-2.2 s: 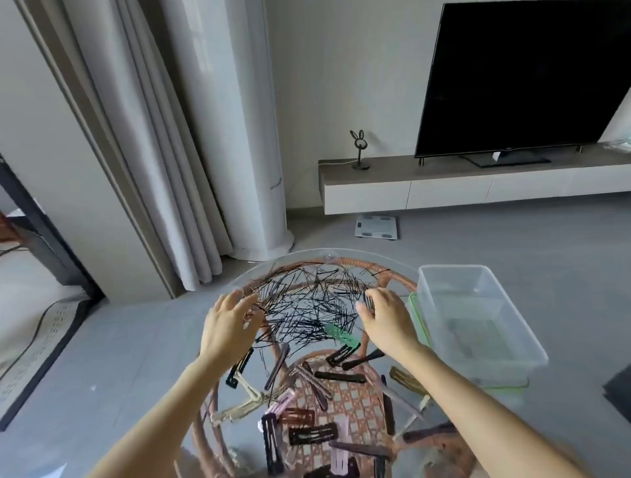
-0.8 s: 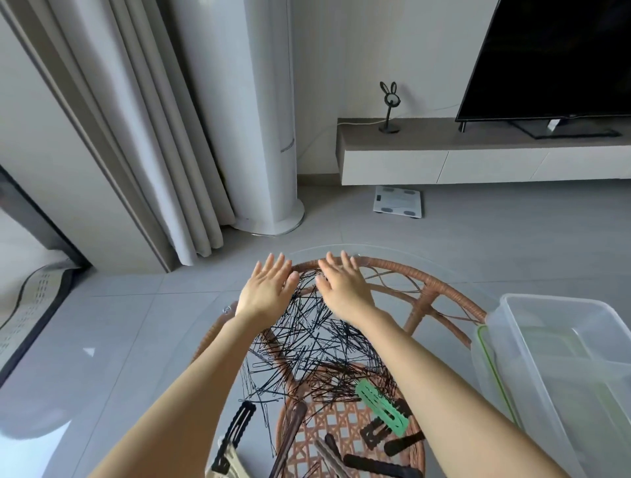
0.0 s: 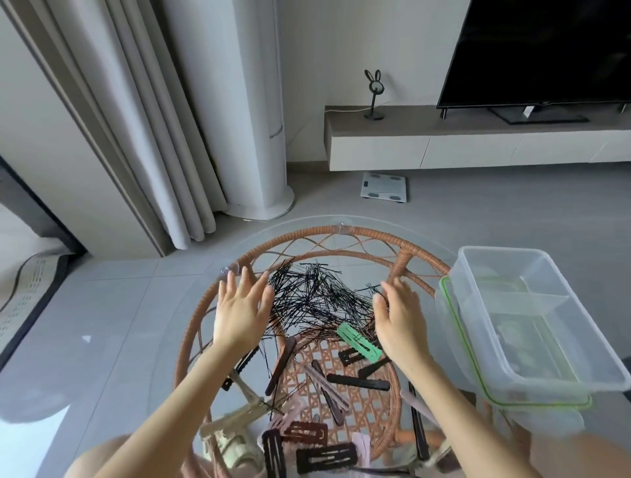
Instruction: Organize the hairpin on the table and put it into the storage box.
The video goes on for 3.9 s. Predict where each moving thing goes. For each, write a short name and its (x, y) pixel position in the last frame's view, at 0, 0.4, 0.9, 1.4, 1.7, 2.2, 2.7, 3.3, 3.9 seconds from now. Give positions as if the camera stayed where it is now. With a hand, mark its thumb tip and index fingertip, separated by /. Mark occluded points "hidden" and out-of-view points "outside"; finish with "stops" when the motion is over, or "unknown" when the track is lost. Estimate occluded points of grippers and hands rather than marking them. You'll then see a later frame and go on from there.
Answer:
green hair clip: (360, 342) (319, 357) (318, 360) stops
reddish-brown hair clip: (305, 433) (305, 433) (305, 433) (332, 435) hidden hidden hidden hidden hidden
long black hair clip: (419, 429) (419, 429) (419, 429) (419, 429) (419, 429) outside (335, 456) (437, 461) (437, 461)
left hand: (268, 284)/(265, 266) (289, 277)/(284, 259) (260, 382)/(259, 343) (308, 371)/(301, 350) outside/(357, 475) outside (352, 459)/(342, 448) (347, 410)/(338, 393) (437, 420)/(430, 404)
right hand: (376, 292)/(379, 283) (321, 280)/(320, 263) (409, 385)/(409, 353) (374, 390)/(370, 363) outside/(430, 401) (418, 436)/(404, 401) (394, 407)/(379, 384) (446, 394)/(433, 360) (472, 374)/(492, 398)

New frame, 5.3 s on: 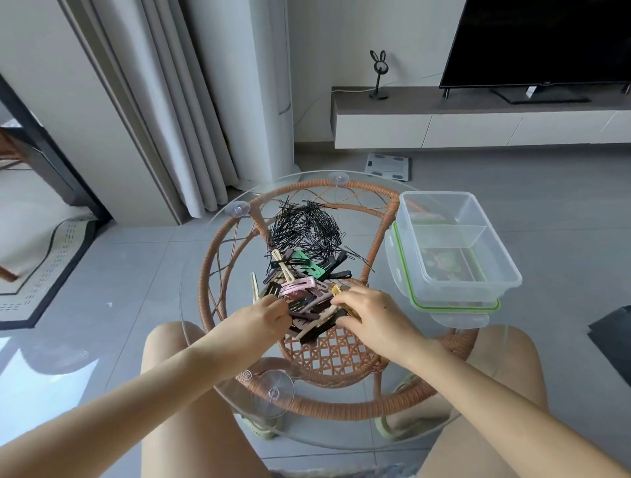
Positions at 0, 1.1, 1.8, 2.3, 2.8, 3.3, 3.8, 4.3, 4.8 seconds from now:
amber hair clip: (341, 299) (471, 240) (438, 276) (438, 276) (438, 276) (438, 276) (438, 276) hidden hidden
wide pale pink hair clip: (318, 315) (318, 315) (318, 315) (318, 315) (326, 307) (336, 297) (449, 253) (450, 274) hidden
long black hair clip: (320, 328) (320, 328) (320, 328) (320, 328) (320, 328) (320, 328) (320, 328) (320, 328) (376, 323)
left hand: (273, 338)/(278, 336) (322, 264)/(320, 259) (453, 250)/(459, 242) (300, 304)/(295, 264) (310, 311)/(290, 294) (288, 309)/(284, 301) (325, 281)/(324, 270) (452, 248)/(459, 237) (317, 252)/(313, 256)
right hand: (337, 316)/(329, 296) (464, 248)/(457, 238) (491, 247)/(485, 251) (394, 321)/(360, 277) (342, 311)/(322, 292) (357, 303)/(347, 276) (468, 255)/(456, 239) (526, 253)/(501, 239) (390, 309)/(370, 298)

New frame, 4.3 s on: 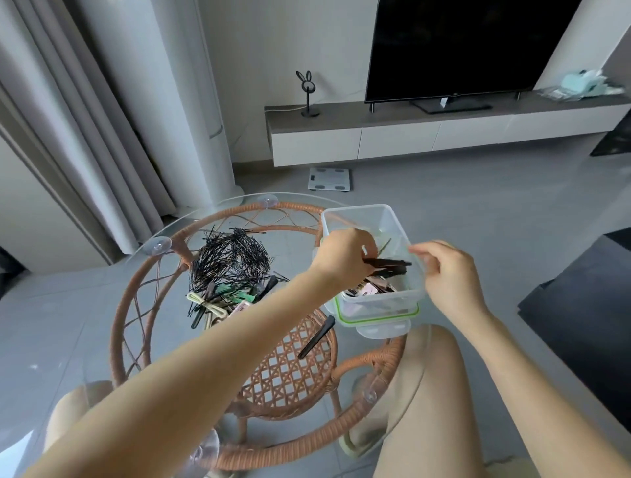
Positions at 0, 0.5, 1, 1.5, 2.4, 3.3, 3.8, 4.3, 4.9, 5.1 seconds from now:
reddish-brown hair clip: (244, 337) (244, 337) (244, 337) (244, 337) (244, 337) (244, 337) (245, 332) (261, 312) (296, 259) (342, 238)
pink slotted hair clip: (231, 319) (231, 319) (231, 319) (218, 328) (267, 294) hidden hidden hidden hidden hidden
long black hair clip: (317, 337) (305, 350) hidden hidden hidden hidden hidden hidden hidden hidden
black rectangular hair clip: (189, 379) (189, 379) (208, 372) (202, 357) (193, 335) (377, 265) (377, 265) (377, 265) (377, 265) hidden
left hand: (367, 263)/(374, 252) (236, 285)/(232, 290) (236, 368)/(209, 383) (184, 324)/(187, 327) (197, 325)/(204, 328) (343, 242)/(348, 246) (188, 317)/(188, 314) (204, 304)/(204, 306) (217, 272)/(218, 276) (231, 262)/(232, 270)
right hand: (433, 259)/(412, 248) (314, 334)/(293, 327) (255, 316)/(258, 316) (235, 327)/(235, 308) (295, 295)/(287, 284) (397, 240)/(384, 229) (233, 345)/(261, 297) (264, 315)/(265, 308) (286, 268)/(293, 283) (333, 248)/(336, 261)

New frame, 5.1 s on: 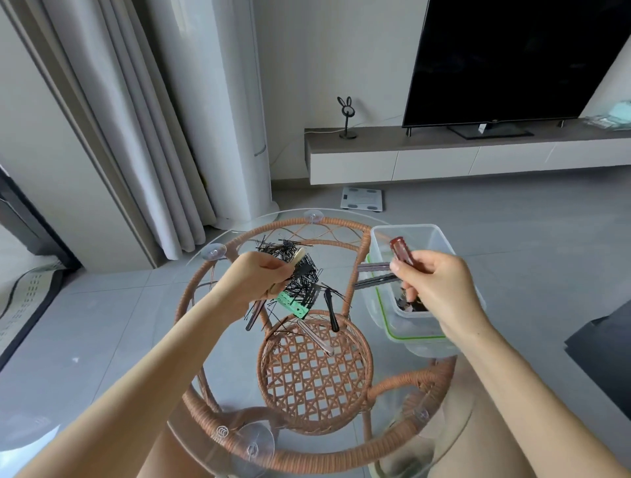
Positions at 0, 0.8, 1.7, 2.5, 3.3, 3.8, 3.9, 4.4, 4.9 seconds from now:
green hair clip: (293, 305) (293, 305) (310, 303) hidden (315, 293) (418, 287) (412, 304) stops
black duckbill hair clip: (331, 309) (331, 309) (323, 310) (339, 309) (356, 275) hidden hidden hidden hidden
left hand: (291, 269)/(293, 277) (385, 250)/(398, 249) (318, 310)/(303, 301) (260, 287)/(267, 291) (310, 270)/(313, 263) (403, 269)/(413, 263) (386, 258)/(394, 251) (258, 309)/(249, 309) (257, 311)/(254, 304)
right hand: (392, 262)/(394, 274) (450, 272)/(443, 272) (330, 320)/(331, 309) (347, 315)/(345, 319) (366, 284)/(362, 269) (438, 273)/(427, 271) (444, 271)/(430, 266) (289, 300)/(287, 290) (268, 291)/(271, 284)

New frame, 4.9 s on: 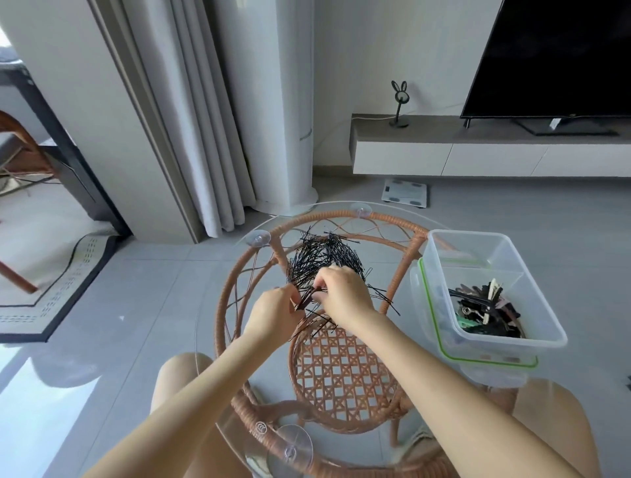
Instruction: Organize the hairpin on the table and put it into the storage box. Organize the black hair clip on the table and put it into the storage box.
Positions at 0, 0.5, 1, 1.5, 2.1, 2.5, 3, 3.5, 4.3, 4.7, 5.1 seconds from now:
pile of black bobby pins: (324, 259) (324, 259) (324, 259) (324, 259) (326, 272) (326, 292) (337, 320) (347, 326) (343, 324) (340, 322) (333, 312)
clear plastic storage box: (491, 293) (491, 293) (491, 293) (491, 293) (491, 293) (491, 293) (491, 293) (491, 293) (451, 284) (457, 287) (459, 286)
long brown hair clip: (305, 299) (332, 285) (429, 263) (491, 310) (491, 310) (491, 310) (491, 310) (491, 310) hidden hidden hidden
left hand: (299, 306)/(296, 299) (316, 289)/(322, 289) (349, 247)/(340, 266) (299, 247)/(302, 245) (323, 225)/(321, 217) (319, 252)/(327, 248) (298, 294)/(294, 282) (323, 291)/(322, 280) (325, 285)/(323, 275) (310, 289)/(304, 276) (325, 317)/(308, 293)
right hand: (312, 288)/(315, 281) (340, 289)/(338, 255) (435, 274)/(439, 272) (405, 260)/(402, 248) (332, 227)/(336, 218) (336, 257)/(328, 249) (380, 300)/(378, 288) (373, 292)/(373, 274) (458, 315)/(430, 301) (428, 303)/(418, 277) (330, 319)/(354, 302)

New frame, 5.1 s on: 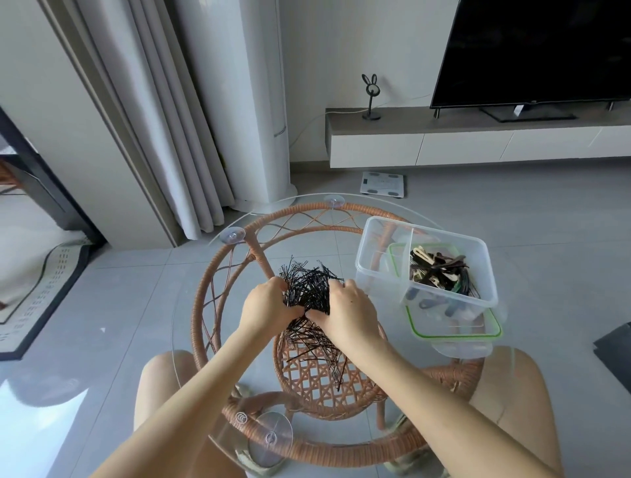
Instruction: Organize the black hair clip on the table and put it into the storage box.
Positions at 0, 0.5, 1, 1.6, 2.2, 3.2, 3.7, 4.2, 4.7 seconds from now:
pile of black bobby pins: (309, 301) (311, 307) (316, 310) (316, 310) (316, 310) (316, 310) (316, 310) (304, 316) (311, 327)
small bunch of black bobby pins: hidden (332, 292) (386, 240) (385, 259) stops
small bunch of black bobby pins: hidden (282, 285) (287, 259) (375, 224) (399, 261) hidden hidden hidden hidden
left hand: (301, 305)/(284, 283) (284, 292)/(283, 279) (287, 269)/(284, 256) (364, 232)/(371, 223) (343, 219)/(346, 227) (315, 259)/(322, 267) (303, 260)/(310, 258) (299, 278)/(308, 273) (281, 320)/(263, 297)
right hand: (305, 306)/(328, 289) (329, 294)/(328, 283) (389, 229)/(383, 221) (430, 226)/(409, 232) (393, 282)/(405, 286) (392, 285)/(405, 289) (337, 302)/(329, 293) (308, 294)/(317, 271) (338, 387)/(364, 303)

